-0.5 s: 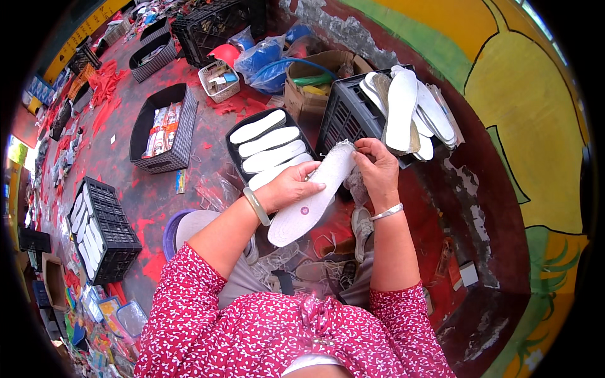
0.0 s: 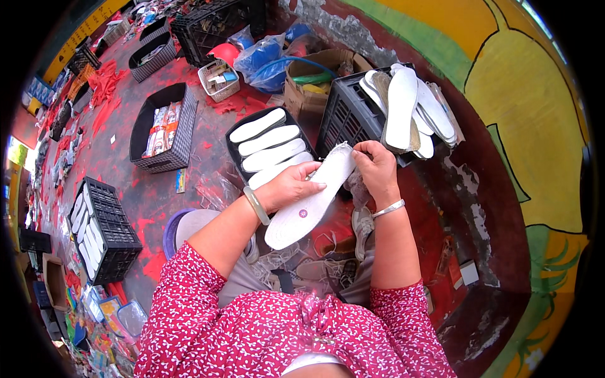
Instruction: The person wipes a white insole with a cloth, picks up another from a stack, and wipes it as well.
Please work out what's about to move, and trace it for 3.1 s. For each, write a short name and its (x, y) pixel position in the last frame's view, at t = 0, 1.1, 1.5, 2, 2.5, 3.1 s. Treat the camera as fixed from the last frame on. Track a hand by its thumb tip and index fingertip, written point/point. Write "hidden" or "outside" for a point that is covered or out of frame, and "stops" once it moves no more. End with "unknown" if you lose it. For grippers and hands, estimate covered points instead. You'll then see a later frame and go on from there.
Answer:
white insole with round pink sticker: (310, 198) (288, 153) (268, 139) (276, 134) (321, 175) (281, 130)
grey cloth: (356, 185) (306, 175) (305, 190) (312, 200) (354, 121) (288, 173)
left hand: (325, 185)/(332, 171) (282, 127)/(289, 125) (252, 118)/(262, 113) (260, 111)/(279, 101) (308, 138)/(339, 161) (260, 114)/(290, 115)
right hand: (355, 153)/(356, 150) (308, 163)/(308, 157) (302, 176)/(299, 174) (305, 183)/(300, 185) (354, 134)/(378, 107) (298, 186)/(293, 171)

